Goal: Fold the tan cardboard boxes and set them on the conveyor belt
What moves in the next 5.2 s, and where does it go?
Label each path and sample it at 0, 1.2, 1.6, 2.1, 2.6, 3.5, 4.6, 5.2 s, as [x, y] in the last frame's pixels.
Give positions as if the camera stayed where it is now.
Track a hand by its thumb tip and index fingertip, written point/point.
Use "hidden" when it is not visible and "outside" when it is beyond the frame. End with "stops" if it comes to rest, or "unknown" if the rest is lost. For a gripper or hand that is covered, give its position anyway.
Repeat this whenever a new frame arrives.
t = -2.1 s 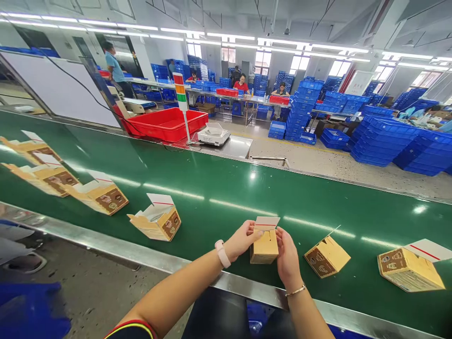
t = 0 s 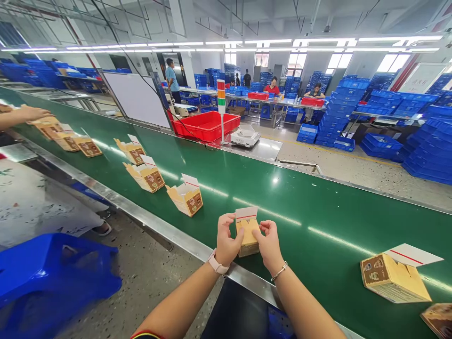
tan cardboard box: [247, 235] [288, 255] [303, 263] [321, 275] [329, 282] outside stops
tan cardboard box: [186, 198] [186, 198] [186, 198] [186, 198] [186, 198] [186, 198] [285, 253] [301, 263]
left hand: [241, 227]/[233, 220] [281, 275]/[288, 252] [294, 277]/[302, 262] [299, 285]/[306, 259] [311, 293]/[315, 268] [239, 241]/[229, 223] [284, 239]/[282, 233] [304, 248]/[299, 241]
right hand: [254, 230]/[261, 225] [285, 256]/[276, 261] [297, 260]/[287, 267] [310, 266]/[302, 272] [317, 263]/[323, 262] [285, 299]/[295, 276] [289, 236]/[284, 233] [295, 244]/[293, 237]

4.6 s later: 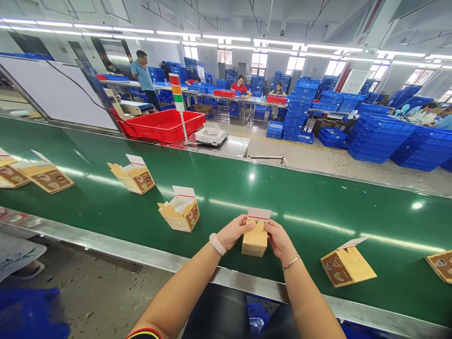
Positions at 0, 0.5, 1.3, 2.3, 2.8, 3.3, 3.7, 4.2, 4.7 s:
tan cardboard box: [255, 238] [271, 244] [429, 277] stops
tan cardboard box: [180, 213] [180, 213] [180, 213] [241, 228] [253, 224] [262, 230] [272, 229] [283, 233] [312, 227]
tan cardboard box: [134, 177] [134, 177] [134, 177] [134, 177] [134, 177] [134, 177] [134, 177] [134, 177] [223, 196]
left hand: [255, 226]/[255, 221] [274, 230]/[270, 226] [276, 231]/[272, 225] [240, 218]/[247, 223] [254, 225]/[257, 213] [261, 226]/[262, 225] [274, 240]/[276, 225] [235, 229]/[236, 222] [222, 202]/[211, 183]
right hand: [260, 223]/[257, 221] [266, 228]/[264, 223] [308, 238]/[309, 235] [244, 218]/[245, 229] [255, 218]/[254, 214] [263, 215]/[267, 225] [269, 220]/[276, 218] [272, 241]/[277, 234] [298, 231]/[308, 221]

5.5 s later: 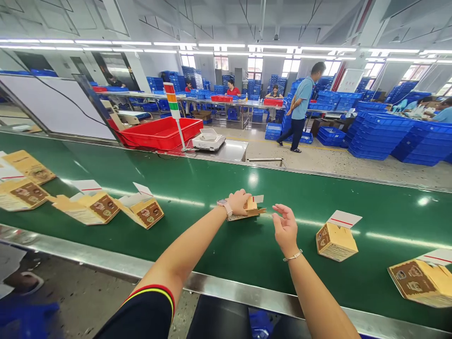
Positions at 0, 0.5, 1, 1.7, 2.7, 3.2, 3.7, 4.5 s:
tan cardboard box: [247, 207] [262, 252] [275, 254] [296, 263] [344, 282] stops
tan cardboard box: [141, 209] [141, 209] [141, 209] [141, 209] [141, 209] [215, 221] [229, 227] [252, 233]
left hand: [247, 218]/[252, 200] [259, 280]/[256, 237] [271, 275]/[270, 243] [282, 248]/[274, 235] [253, 241]/[249, 234] [206, 221]/[208, 209] [227, 220]/[234, 224] [250, 224]/[245, 214]
right hand: [275, 214]/[276, 208] [264, 276]/[261, 254] [272, 281]/[271, 267] [297, 254]/[296, 260] [351, 274]/[356, 269] [222, 242]/[223, 216] [225, 229]/[223, 221] [254, 228]/[255, 219]

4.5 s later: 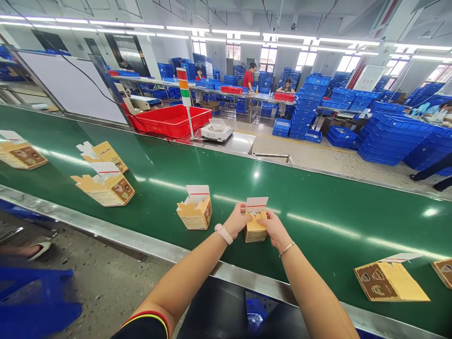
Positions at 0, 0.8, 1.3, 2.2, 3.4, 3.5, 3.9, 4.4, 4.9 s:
tan cardboard box: [256, 224] [349, 252] stops
tan cardboard box: [196, 212] [219, 214] [234, 220] [286, 239] stops
tan cardboard box: [106, 188] [106, 188] [106, 188] [153, 197] [227, 226] [228, 226] [240, 226] [265, 223] [292, 228]
tan cardboard box: [105, 156] [105, 156] [105, 156] [105, 156] [105, 156] [105, 156] [105, 156] [105, 156] [198, 187]
left hand: [253, 217]/[249, 206] [215, 214]/[219, 213] [229, 208]/[222, 200] [172, 200]/[133, 197] [228, 221]/[227, 220] [227, 223]/[224, 221] [242, 237]/[245, 226] [180, 187]/[150, 176] [208, 192]/[193, 178]
right hand: [257, 220]/[258, 212] [217, 222]/[216, 213] [237, 214]/[244, 207] [244, 252]/[253, 243] [235, 219]/[242, 221] [235, 220]/[243, 217] [244, 222]/[249, 214] [266, 221]/[265, 222] [239, 243]/[235, 230]

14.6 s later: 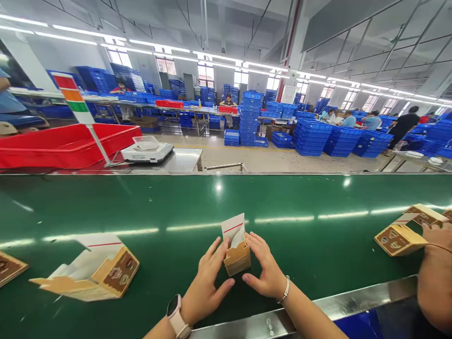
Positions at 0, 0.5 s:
tan cardboard box: [237, 251] [252, 249]
left hand: [225, 278]/[223, 246] [257, 265]/[258, 250]
right hand: [243, 277]/[246, 240] [254, 256]/[252, 262]

